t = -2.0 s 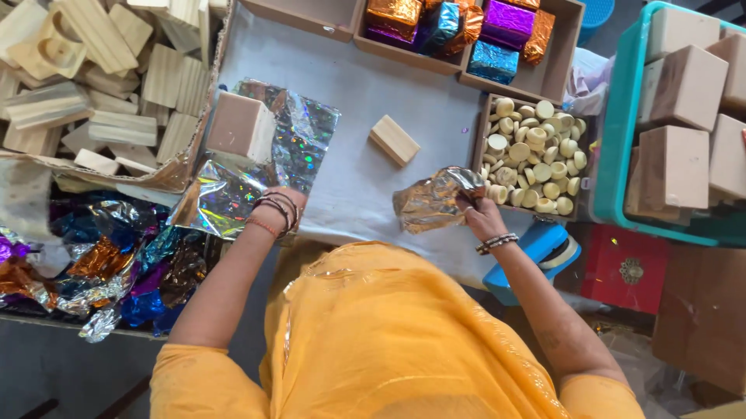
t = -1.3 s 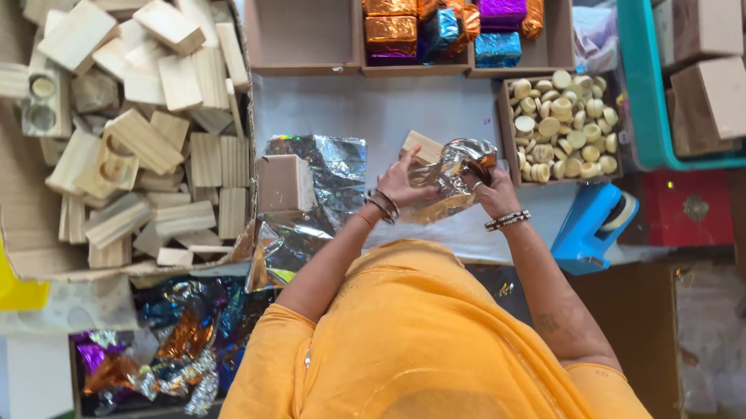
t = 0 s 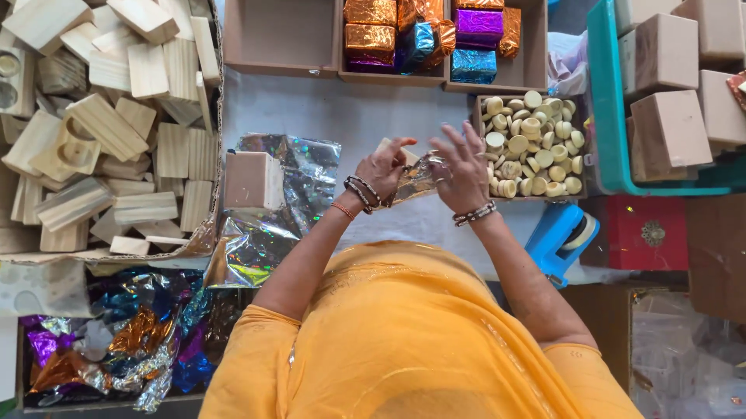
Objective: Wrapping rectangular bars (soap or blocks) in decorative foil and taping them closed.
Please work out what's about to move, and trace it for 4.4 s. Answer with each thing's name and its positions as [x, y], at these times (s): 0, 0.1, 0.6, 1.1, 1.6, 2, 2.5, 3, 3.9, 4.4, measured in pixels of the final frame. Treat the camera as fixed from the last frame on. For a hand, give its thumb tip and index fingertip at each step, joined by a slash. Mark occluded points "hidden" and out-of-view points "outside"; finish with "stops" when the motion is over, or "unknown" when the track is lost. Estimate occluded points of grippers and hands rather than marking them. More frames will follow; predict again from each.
bronze and silver foil sheet: [417, 178] [418, 181] [413, 189] [413, 182] [417, 173] [409, 163] [407, 169] [418, 173] [409, 158] [413, 148]
left hand: [400, 166]/[410, 142] [404, 168]/[416, 143] [408, 164]/[409, 157] [400, 147]/[399, 144] [380, 133]/[382, 139] [367, 130]/[367, 134] [404, 174]/[394, 128] [412, 155]/[408, 151] [369, 131]/[369, 133] [398, 161]/[391, 167]
right hand: [441, 165]/[445, 137] [433, 170]/[427, 152] [435, 166]/[435, 159] [448, 164]/[444, 155] [468, 152]/[471, 146] [448, 176]/[455, 157] [443, 174]/[441, 160] [427, 164]/[436, 139] [431, 160]/[430, 156] [439, 153]/[435, 149]

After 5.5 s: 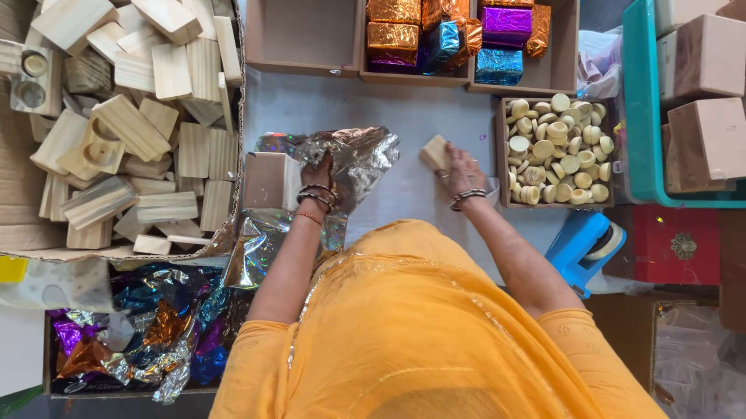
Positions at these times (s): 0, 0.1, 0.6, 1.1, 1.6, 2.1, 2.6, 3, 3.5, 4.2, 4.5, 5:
bronze and silver foil sheet: [350, 161] [345, 147] [400, 162] [410, 171] [410, 172] [409, 182] [404, 175] [407, 181] [405, 183] [404, 163] stops
pale rectangular wooden block: [438, 155] [458, 153] [468, 156] [468, 156] [468, 156] [468, 156] [468, 156] [465, 150] [445, 148] [406, 184] stops
left hand: [330, 152]/[328, 161] [339, 157]/[338, 167] [385, 186]/[365, 184] [406, 189]/[412, 168] [369, 170]/[375, 155] [393, 195]/[392, 192] [400, 202]/[393, 160] [400, 212]/[402, 177] [400, 202]/[395, 165] [396, 184]/[390, 170] [395, 183]/[385, 170] [401, 215]/[399, 202]
right hand: [436, 176]/[445, 144] [452, 175]/[466, 145] [399, 204]/[390, 183] [408, 221]/[402, 194] [413, 222]/[401, 196] [420, 210]/[416, 194] [431, 204]/[427, 188] [467, 169]/[480, 141] [447, 167]/[460, 141] [423, 180]/[422, 176] [420, 181]/[422, 172] [420, 185]/[421, 175]

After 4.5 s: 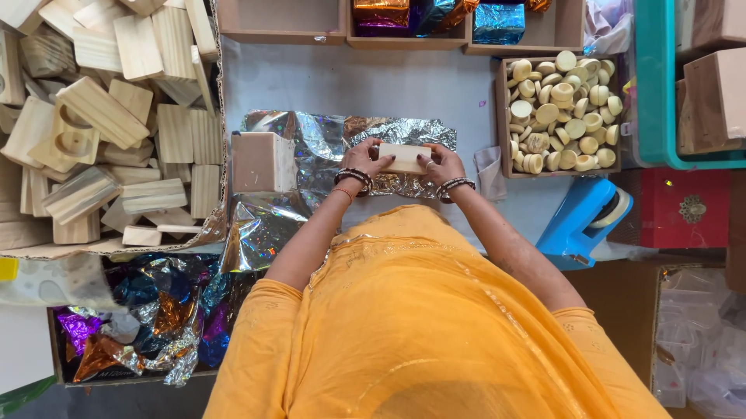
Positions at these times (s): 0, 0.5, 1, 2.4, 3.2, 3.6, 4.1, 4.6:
left hand: [392, 159]/[381, 146] [400, 194]/[397, 180] [386, 185]/[385, 187] [386, 188]/[385, 177] [387, 161]/[389, 159] [390, 166]/[388, 158] [366, 142]/[363, 142] [401, 164]/[403, 159]
right hand: [419, 156]/[421, 146] [419, 161]/[420, 150] [416, 171]/[413, 157] [417, 190]/[416, 184] [423, 160]/[424, 158] [423, 153]/[422, 151] stops

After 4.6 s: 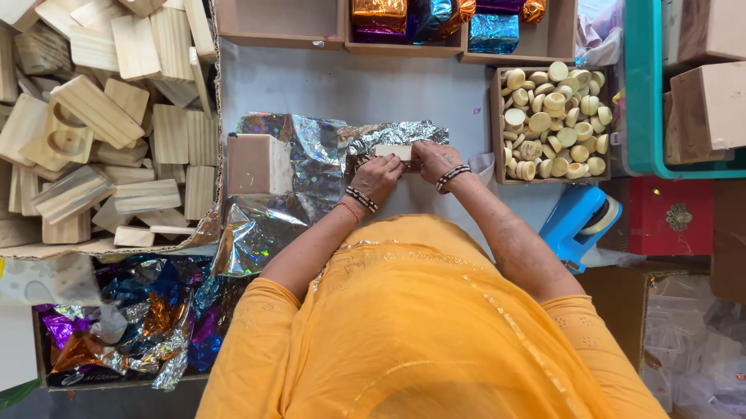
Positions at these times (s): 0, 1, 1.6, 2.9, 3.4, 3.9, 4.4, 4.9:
bronze and silver foil sheet: [394, 142] [401, 144] [410, 147] [401, 153] [403, 157] [402, 155] [400, 159] [391, 161]
left hand: [398, 171]/[399, 166] [401, 165]/[397, 157] [390, 136]/[391, 111] [398, 167]/[400, 144] [398, 163]/[397, 158] [400, 168]/[398, 157] [394, 166]/[394, 147] [363, 150]/[365, 152]
right hand: [420, 162]/[418, 155] [410, 172]/[403, 166] [415, 175]/[400, 166] [406, 169]/[403, 160] [420, 160]/[406, 141] [422, 157]/[417, 150] [417, 166]/[404, 152] [415, 163]/[404, 153]

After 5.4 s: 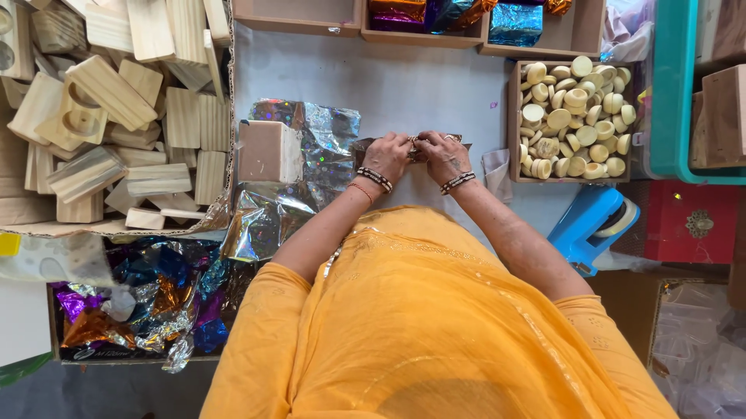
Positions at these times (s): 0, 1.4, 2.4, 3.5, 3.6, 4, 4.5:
bronze and silver foil sheet: [413, 150] [411, 151] [418, 157] [425, 160] stops
right hand: [424, 154]/[418, 144] [427, 154]/[423, 151] [434, 158]/[432, 149] [605, 267]/[600, 276] [603, 272]/[596, 281] [603, 277]/[597, 281] [580, 288]/[574, 292]

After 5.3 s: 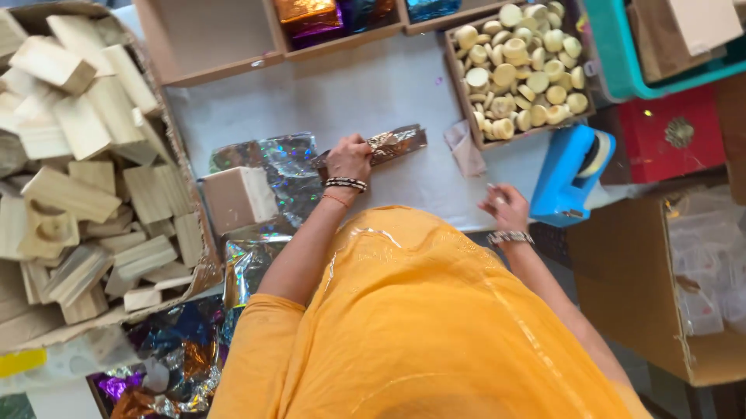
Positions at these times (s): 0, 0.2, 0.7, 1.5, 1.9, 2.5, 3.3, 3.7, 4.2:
bronze and silver foil sheet: [378, 149] [378, 147] [376, 144] [376, 146] [376, 143] [375, 140] [385, 125] [375, 129] [382, 134]
left hand: [371, 153]/[370, 154] [370, 151]/[370, 152] [372, 147]/[371, 148] [372, 146]/[375, 143] [373, 146]/[374, 142] [364, 162]/[357, 135] [357, 162]/[367, 133] [370, 177]/[379, 167] [360, 170]/[368, 151]
right hand: [490, 190]/[491, 189] [400, 144]/[397, 147] [379, 142]/[387, 153] [378, 148]/[395, 163] [390, 157]/[406, 169] [398, 166]/[406, 170] [396, 122]/[392, 123] [385, 132]/[383, 129] [395, 139]/[400, 126]

